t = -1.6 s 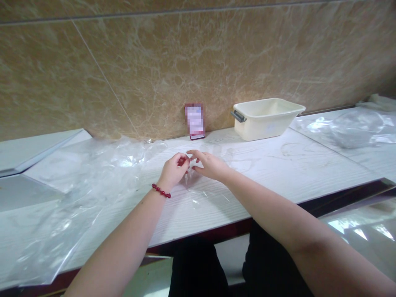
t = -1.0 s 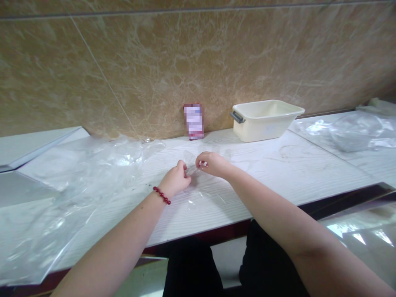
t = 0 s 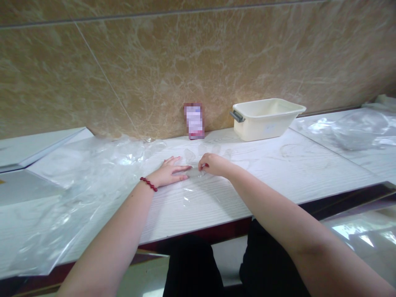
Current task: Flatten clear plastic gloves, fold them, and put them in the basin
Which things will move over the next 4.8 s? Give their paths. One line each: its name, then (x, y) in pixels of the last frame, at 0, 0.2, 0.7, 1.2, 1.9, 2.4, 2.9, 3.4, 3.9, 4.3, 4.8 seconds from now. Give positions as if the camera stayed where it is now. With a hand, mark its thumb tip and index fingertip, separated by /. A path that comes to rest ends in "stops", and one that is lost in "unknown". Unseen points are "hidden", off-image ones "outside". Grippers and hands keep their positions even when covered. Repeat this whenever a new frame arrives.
clear plastic glove: (201, 181) (201, 181) (202, 181) (202, 181) (202, 181) (203, 181) (203, 180) (207, 177) (218, 174) stops
right hand: (205, 167)/(200, 171) (205, 167)/(200, 171) (201, 164)/(195, 165) (200, 175)/(196, 169) (206, 173)/(202, 166) (208, 173)/(204, 166) (211, 164)/(207, 160) (233, 151)/(234, 149) (232, 150)/(230, 149) (226, 150)/(223, 142) (218, 157)/(215, 149)

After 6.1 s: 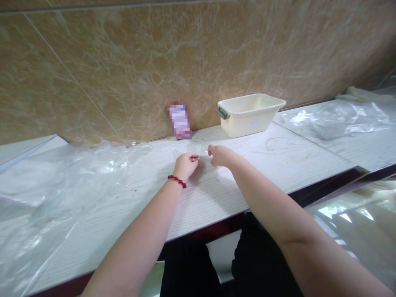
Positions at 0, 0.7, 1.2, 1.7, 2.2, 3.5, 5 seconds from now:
clear plastic glove: (206, 174) (206, 174) (207, 174) (207, 174) (206, 175) (202, 174) (196, 182)
left hand: (197, 160)/(199, 157) (195, 161)/(198, 158) (197, 161)/(198, 158) (201, 160)/(199, 154) (208, 170)/(206, 160) (181, 154)/(183, 148) (182, 204)/(185, 205)
right hand: (215, 162)/(210, 155) (214, 163)/(208, 157) (214, 159)/(208, 155) (215, 164)/(208, 156) (217, 165)/(209, 155) (217, 165)/(208, 150) (222, 196)/(211, 182)

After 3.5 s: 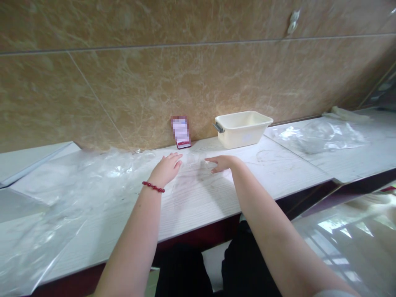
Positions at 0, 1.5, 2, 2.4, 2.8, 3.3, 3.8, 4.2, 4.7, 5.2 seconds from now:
clear plastic glove: (199, 181) (193, 188) (192, 205) (191, 202) (190, 195) (190, 183) (190, 178) (189, 178) (188, 179) (196, 178)
left hand: (181, 163)/(183, 157) (180, 205)/(183, 206) (180, 241)/(185, 221) (177, 223)/(186, 213) (174, 208)/(181, 201) (177, 177)/(178, 177) (177, 170)/(177, 176) (177, 169)/(175, 170) (166, 169)/(162, 166) (195, 181)/(193, 171)
right hand: (212, 173)/(205, 159) (214, 201)/(206, 188) (214, 213)/(199, 211) (213, 217)/(200, 214) (209, 195)/(203, 196) (203, 171)/(204, 174) (201, 170)/(202, 170) (202, 170)/(203, 170) (202, 170)/(204, 164) (201, 171)/(205, 164)

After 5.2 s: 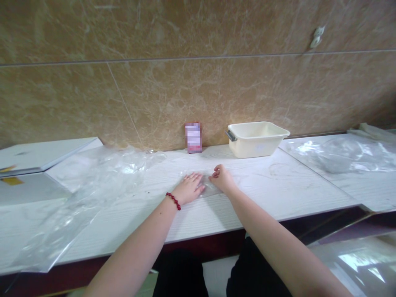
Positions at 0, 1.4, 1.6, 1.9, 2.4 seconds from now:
left hand: (203, 187)/(203, 176) (208, 196)/(210, 181) (208, 197)/(210, 182) stops
right hand: (210, 178)/(214, 171) (220, 163)/(216, 166) (220, 165)/(218, 166) (201, 173)/(200, 165) (205, 182)/(206, 173)

